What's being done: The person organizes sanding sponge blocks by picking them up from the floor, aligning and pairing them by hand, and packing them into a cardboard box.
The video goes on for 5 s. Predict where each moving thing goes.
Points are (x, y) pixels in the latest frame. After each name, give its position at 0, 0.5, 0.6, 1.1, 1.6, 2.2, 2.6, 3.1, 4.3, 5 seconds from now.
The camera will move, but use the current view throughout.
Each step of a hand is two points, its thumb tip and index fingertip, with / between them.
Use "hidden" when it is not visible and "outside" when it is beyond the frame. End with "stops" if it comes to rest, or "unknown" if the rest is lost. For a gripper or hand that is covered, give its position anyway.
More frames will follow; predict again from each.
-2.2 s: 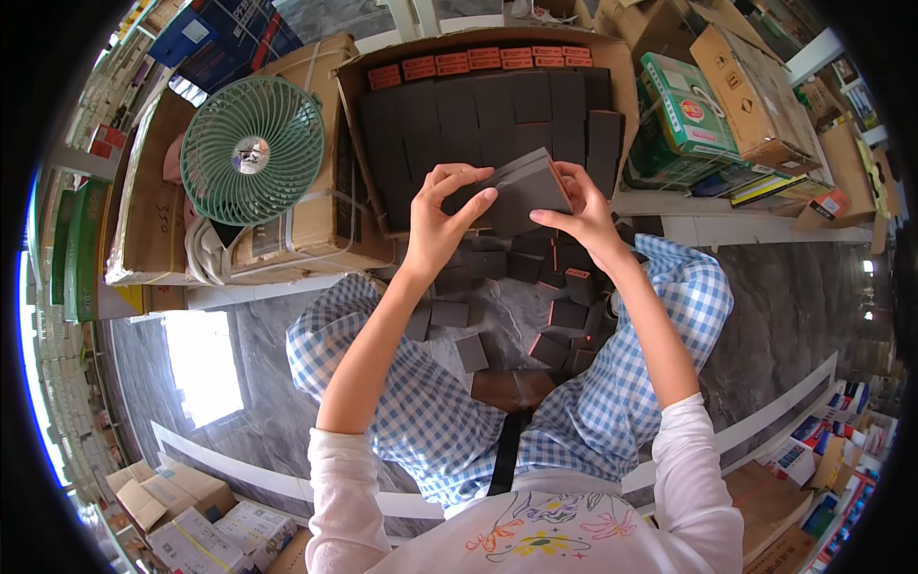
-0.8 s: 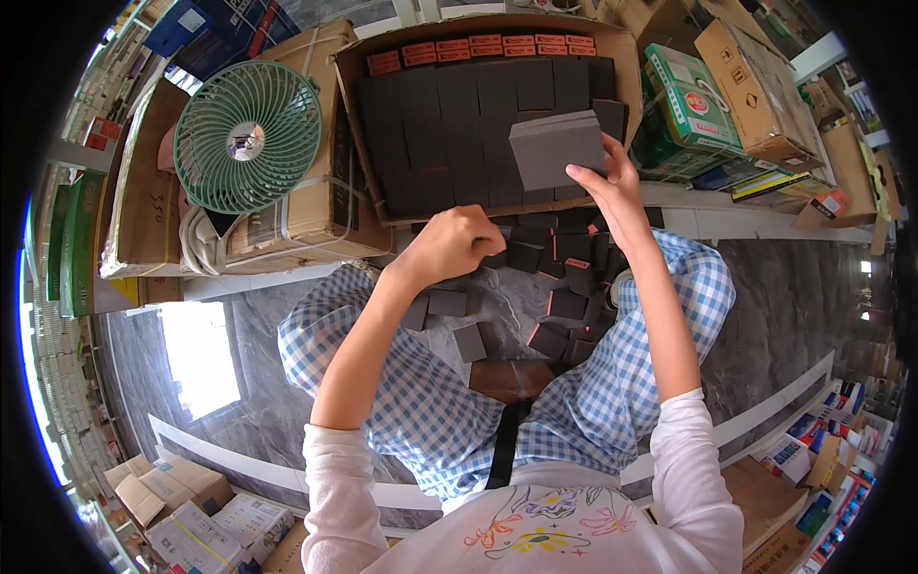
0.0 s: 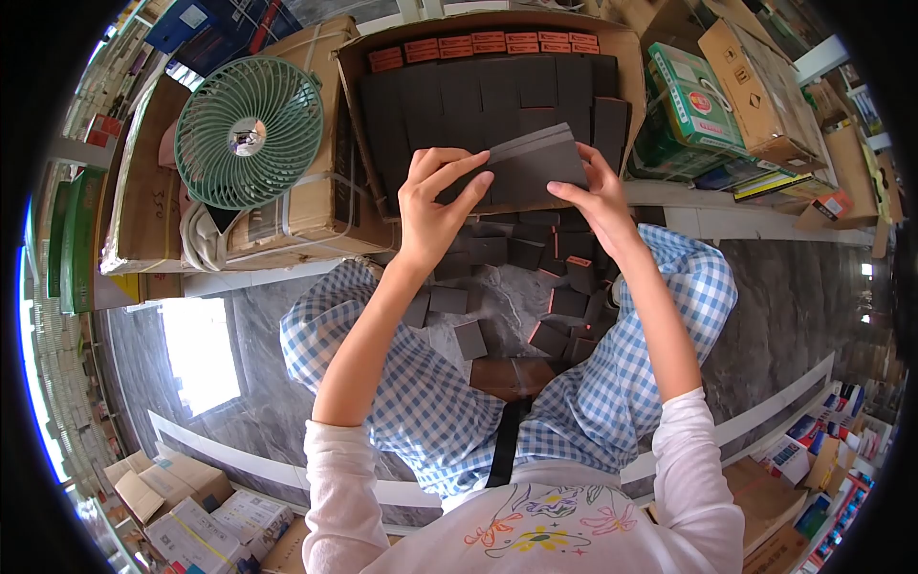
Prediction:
pair of black sanding sponges with orange ends: (534, 166) (524, 181) (523, 182) (520, 178) (525, 194) (539, 199) (551, 204) (515, 196) (555, 48) (551, 45)
left hand: (478, 176)/(484, 161) (486, 185)/(486, 179) (486, 185)/(486, 179) (462, 170)/(457, 173) (507, 214)/(512, 145) (525, 221)/(543, 165) (532, 231)/(559, 177) (513, 213)/(509, 159) (605, 75)/(585, 42) (600, 79)/(580, 40)
right hand: (551, 186)/(562, 146) (535, 203)/(546, 159) (532, 206)/(545, 160) (539, 196)/(552, 154) (531, 223)/(540, 168) (608, 154)/(562, 143) (621, 156)/(564, 147) (594, 176)/(609, 164) (589, 200)/(587, 185) (581, 209)/(586, 197)

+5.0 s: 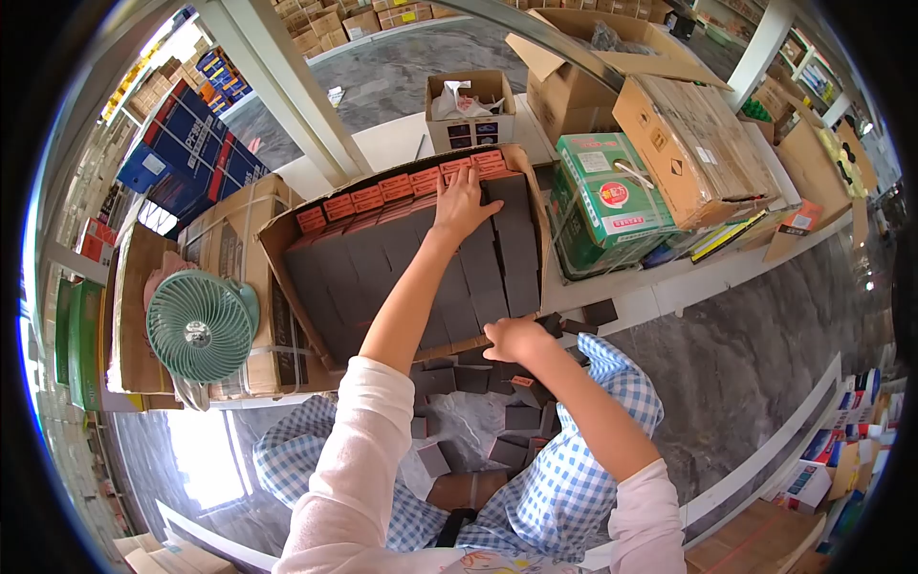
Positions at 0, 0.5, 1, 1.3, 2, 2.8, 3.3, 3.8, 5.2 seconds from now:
black sanding sponge block: hidden hidden hidden hidden hidden hidden hidden (436, 382) (370, 347)
black sanding sponge block: hidden hidden hidden hidden hidden (467, 399) (484, 409) (490, 398) (446, 358)
left hand: (498, 207)/(474, 168) (465, 383)/(457, 357) (413, 395)/(413, 396) (408, 411)/(415, 400) (417, 404)/(406, 378) (465, 413)/(446, 393) (455, 392)/(431, 363) (443, 407)/(426, 370) (375, 377)/(354, 332)
right hand: (488, 354)/(497, 337) (477, 378)/(477, 364) (494, 415)/(500, 400) (468, 445)/(473, 435) (461, 418)/(460, 397) (471, 394)/(478, 398) (484, 410)/(498, 415) (488, 398)/(502, 401) (449, 370)/(464, 357)

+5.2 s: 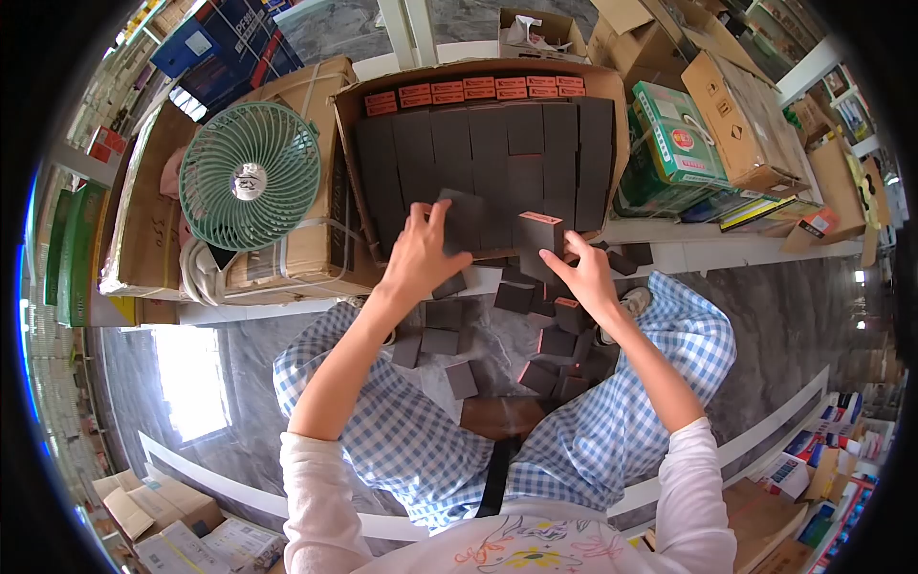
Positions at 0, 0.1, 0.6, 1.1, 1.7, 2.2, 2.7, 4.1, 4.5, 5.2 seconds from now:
black sanding sponge block: (462, 220) (449, 209) (466, 328) (467, 352) (471, 337) (451, 342) (450, 288) (525, 282) (567, 235) (586, 205)
black sanding sponge block: (539, 244) (544, 238) (606, 149) (494, 246) (569, 223) (560, 285) (554, 277) (556, 289) (582, 257) (597, 227)
left hand: (460, 255)/(447, 200) (451, 237)/(431, 185) (455, 347)/(466, 316) (456, 370)/(468, 345) (456, 366)/(467, 330) (451, 374)/(459, 338) (446, 322)/(454, 276) (534, 313)/(517, 269) (490, 254)/(505, 246) (496, 249)/(501, 245)
right hand: (544, 255)/(557, 247) (551, 250)/(568, 233) (603, 171)/(619, 171) (505, 259)/(511, 242) (573, 229)/(582, 230) (567, 295)/(574, 278) (563, 282)/(573, 271) (545, 271)/(540, 284) (592, 231)/(582, 245) (612, 207)/(596, 219)

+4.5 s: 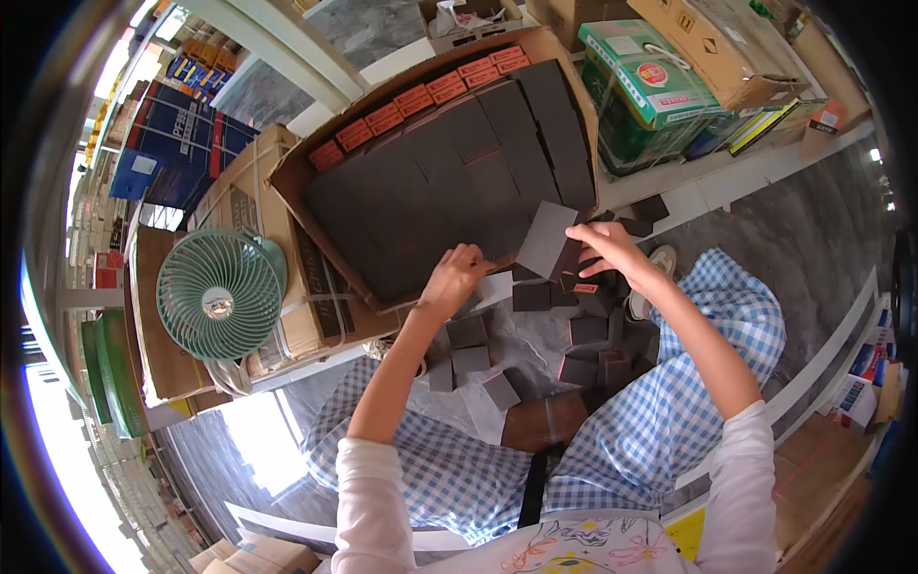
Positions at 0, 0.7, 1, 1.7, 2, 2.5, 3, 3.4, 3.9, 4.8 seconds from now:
black sanding sponge block: (546, 238) (555, 199) (543, 208) (493, 269) (486, 270) (481, 292) (454, 288) (444, 269) (468, 272) (451, 262)
black sanding sponge block: (569, 258) (575, 221) (565, 228) (517, 250) (509, 233) (498, 254) (500, 247) (490, 253) (506, 252) (505, 250)
left hand: (477, 276)/(491, 263) (486, 265)/(491, 259) (509, 351)/(514, 344) (469, 292)/(467, 265) (458, 294)/(458, 261) (503, 342)/(468, 255) (471, 343)/(460, 268) (455, 290)/(442, 261) (472, 291)/(458, 258) (456, 286)/(426, 247)
right hand: (571, 228)/(568, 241) (583, 195)/(574, 209) (569, 204)/(566, 219) (519, 262)/(511, 251) (517, 280)/(515, 242) (512, 301)/(507, 252) (528, 271)/(512, 232) (516, 285)/(506, 242) (506, 281)/(502, 241) (526, 275)/(520, 232)

